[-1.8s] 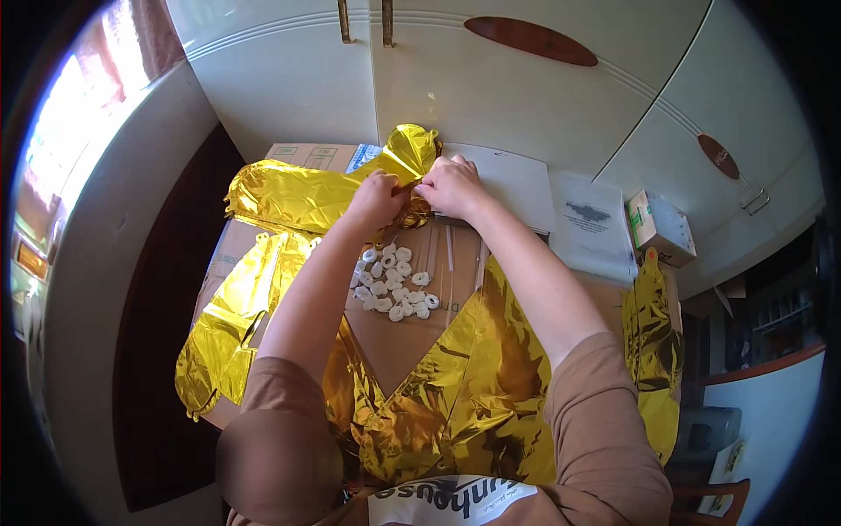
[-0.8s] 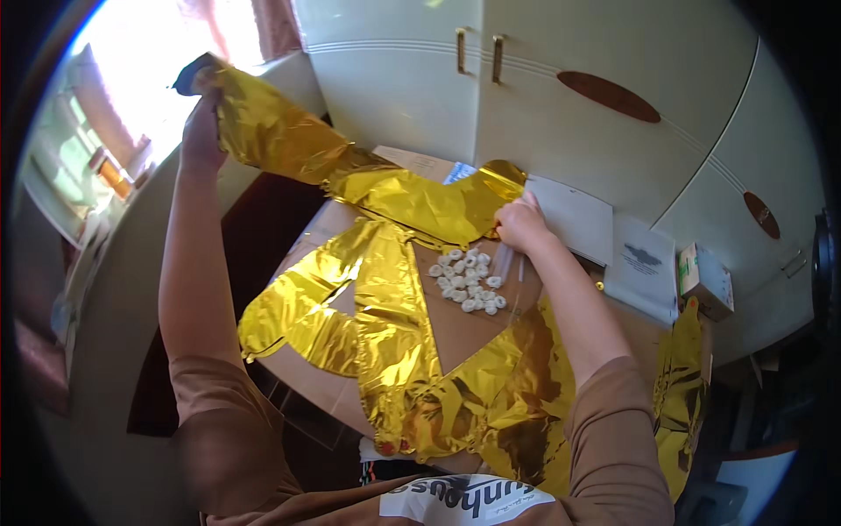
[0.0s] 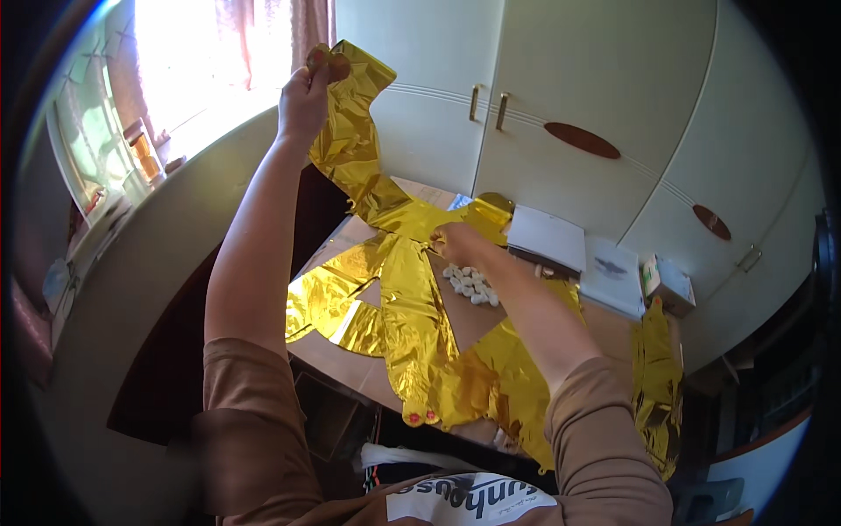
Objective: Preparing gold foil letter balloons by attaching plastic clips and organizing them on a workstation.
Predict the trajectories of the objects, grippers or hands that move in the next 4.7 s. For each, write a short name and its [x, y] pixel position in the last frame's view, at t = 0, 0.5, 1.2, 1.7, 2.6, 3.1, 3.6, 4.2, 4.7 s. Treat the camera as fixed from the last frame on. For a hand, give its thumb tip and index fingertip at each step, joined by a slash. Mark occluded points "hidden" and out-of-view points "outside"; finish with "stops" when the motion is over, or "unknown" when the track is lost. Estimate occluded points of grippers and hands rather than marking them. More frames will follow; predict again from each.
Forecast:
gold foil letter balloon: [352, 151] [284, 102] [549, 346] [558, 373] [556, 373] [554, 385] [552, 388] [551, 384] [548, 382]
left hand: [327, 66]/[325, 75] [223, 36]/[233, 42] [556, 436]/[563, 422] [524, 381]/[521, 348] [521, 384]/[529, 353] stops
right hand: [434, 244]/[432, 237] [419, 238]/[415, 234] [589, 410]/[586, 393] [602, 431]/[612, 419] [579, 445]/[596, 421] [581, 463]/[588, 462] [570, 458]/[554, 464] [586, 454]/[580, 454] [584, 452]/[582, 449]

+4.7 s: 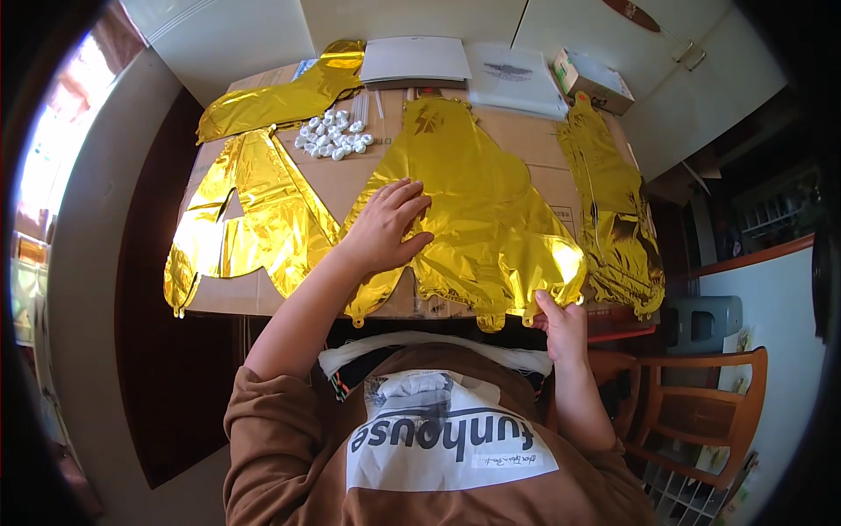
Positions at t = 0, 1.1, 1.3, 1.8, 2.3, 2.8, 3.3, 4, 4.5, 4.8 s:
gold foil letter balloon: [463, 217] [464, 219] [466, 218] [464, 218] [464, 218] [464, 214] [457, 201] [453, 202] stops
right hand: [541, 292]/[539, 287] [544, 288]/[542, 286] [544, 289]/[541, 289] [544, 288]/[540, 287] [542, 286]/[540, 287] [548, 281]/[544, 282] [488, 300]/[489, 278] [494, 277]/[495, 249] [467, 330]/[465, 291] [487, 305]/[488, 293]

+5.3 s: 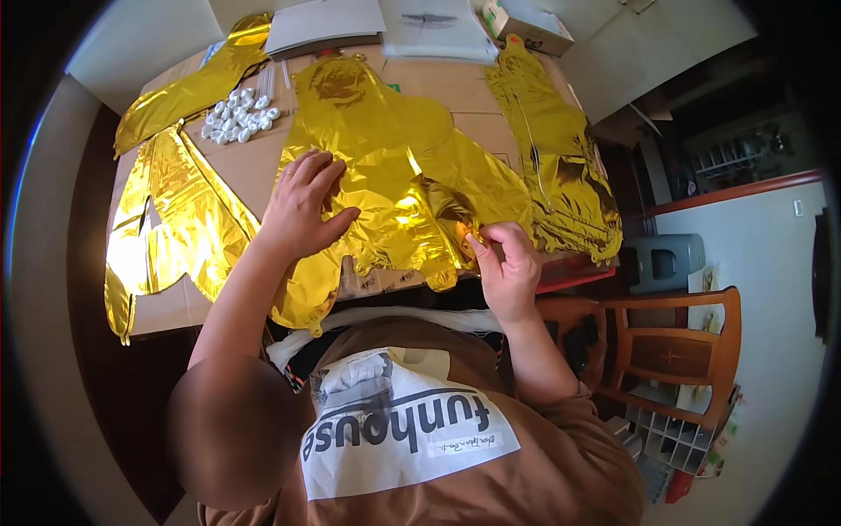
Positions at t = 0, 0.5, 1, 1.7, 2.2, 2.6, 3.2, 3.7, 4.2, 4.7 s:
gold foil letter balloon: [373, 168] [374, 166] [381, 166] [396, 168] [396, 166] [388, 162] [403, 165] [394, 168] [392, 167] [381, 164]
left hand: [346, 209]/[342, 162] [347, 210]/[343, 163] [365, 208]/[346, 174] [385, 189]/[372, 212] [366, 168]/[357, 197] [366, 173]/[361, 194] [357, 196]/[376, 180] [371, 199]/[376, 178] [353, 197]/[360, 171] [355, 201]/[362, 174]
right hand: [475, 236]/[483, 235] [468, 253]/[473, 244] [465, 251]/[481, 248] [495, 220]/[493, 229] [479, 216]/[496, 220] [434, 243]/[444, 235] [498, 235]/[506, 225] [476, 234]/[500, 221] [475, 231]/[494, 219] [419, 280]/[413, 234]

